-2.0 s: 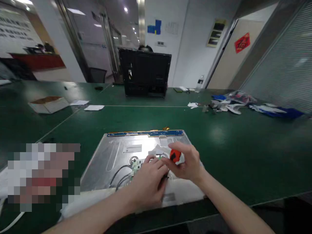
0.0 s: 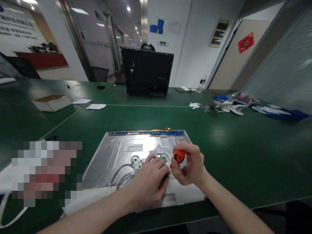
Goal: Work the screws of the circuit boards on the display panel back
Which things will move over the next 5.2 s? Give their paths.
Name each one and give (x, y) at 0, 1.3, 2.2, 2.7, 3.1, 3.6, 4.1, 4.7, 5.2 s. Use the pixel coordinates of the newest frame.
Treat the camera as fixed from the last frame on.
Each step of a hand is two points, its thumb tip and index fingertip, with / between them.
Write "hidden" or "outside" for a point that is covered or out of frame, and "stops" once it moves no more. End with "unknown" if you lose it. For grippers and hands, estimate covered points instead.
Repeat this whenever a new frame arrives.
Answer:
orange-handled screwdriver: (178, 157) (175, 155) (177, 159) (179, 158) (176, 156) (177, 157) (175, 155) (172, 155) (172, 152)
right hand: (173, 162)/(174, 149) (173, 160)/(168, 147) (167, 162)/(170, 152) (167, 158)/(170, 152) (175, 160)/(169, 149) (171, 163)/(166, 149) (173, 160)/(173, 149) (173, 162)/(169, 150) (169, 157)/(165, 141)

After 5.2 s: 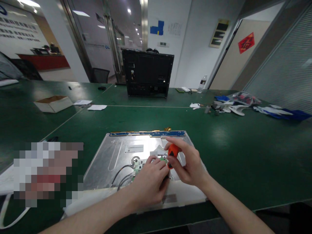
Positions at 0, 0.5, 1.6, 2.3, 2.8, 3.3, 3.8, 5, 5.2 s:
orange-handled screwdriver: (173, 153) (170, 155) (175, 157) (176, 156) (178, 156) (174, 162) (179, 160) (176, 168) (175, 168)
right hand: (170, 158)/(166, 142) (172, 160)/(164, 148) (173, 161)/(169, 152) (173, 158)/(169, 147) (170, 160)/(171, 153) (173, 163)/(172, 163) (176, 162)/(176, 160) (175, 170)/(173, 167) (173, 171)/(172, 168)

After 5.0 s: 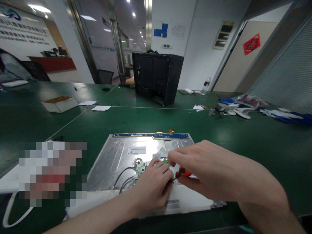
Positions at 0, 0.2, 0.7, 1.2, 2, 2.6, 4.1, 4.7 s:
right hand: (180, 175)/(178, 173) (179, 177)/(177, 173) (180, 172)/(180, 168) (179, 167)/(178, 167) (179, 172)/(174, 167) (176, 161)/(177, 160) (178, 169)/(176, 165) (178, 178)/(174, 169)

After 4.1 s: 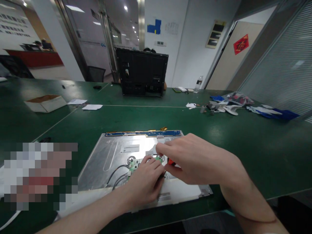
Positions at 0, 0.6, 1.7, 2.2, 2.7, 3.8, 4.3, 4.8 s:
orange-handled screwdriver: (171, 162) (169, 169) (172, 163) (170, 163) (176, 161) (209, 143) (180, 175) (183, 160)
silver display panel with circuit boards: (140, 166) (140, 166) (140, 166) (140, 166) (140, 166) (140, 166) (142, 169) (164, 164)
left hand: (163, 179)/(168, 177) (164, 180)/(167, 177) (165, 176)/(168, 175) (166, 177)/(169, 175) (165, 178)/(168, 176) (157, 181)/(158, 177) (87, 193)/(92, 171) (117, 193)/(119, 170)
right hand: (167, 163)/(166, 160) (167, 171)/(163, 163) (167, 162)/(166, 158) (171, 162)/(165, 160) (174, 161)/(170, 158) (187, 143)/(203, 148) (175, 170)/(175, 170) (176, 156)/(177, 154)

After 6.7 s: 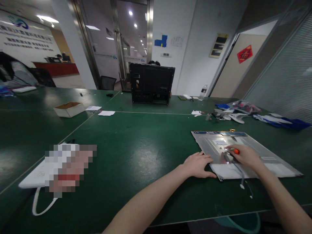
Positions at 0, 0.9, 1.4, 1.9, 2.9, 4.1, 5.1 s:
orange-handled screwdriver: hidden (245, 155) (240, 156) (217, 157) hidden hidden hidden
silver display panel with circuit boards: (239, 153) (234, 150) (234, 150) (239, 150) (262, 146) (208, 169) (156, 185)
left hand: (219, 179)/(214, 161) (215, 169)/(204, 151) (217, 169)/(207, 152) (213, 168)/(206, 155) (174, 212)/(177, 191) (160, 178)/(165, 165) (131, 168)/(134, 155)

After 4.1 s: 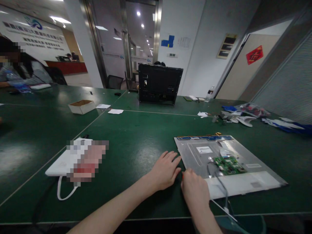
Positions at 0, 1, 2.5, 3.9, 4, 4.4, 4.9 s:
orange-handled screwdriver: hidden hidden (200, 165) (160, 180) (159, 182) (160, 182) (182, 155)
silver display panel with circuit boards: (223, 164) (175, 176) (171, 174) stops
left hand: (180, 170)/(183, 159) (152, 160)/(152, 150) (152, 155)/(154, 159) (150, 185)/(153, 185) (150, 185)/(152, 186) (151, 186)/(153, 187) (155, 152)/(157, 154)
right hand: (189, 176)/(186, 176) outside/(147, 202) (197, 166)/(195, 165) (158, 184)/(156, 179) (157, 183)/(156, 179) (157, 184)/(157, 181) (176, 157)/(174, 155)

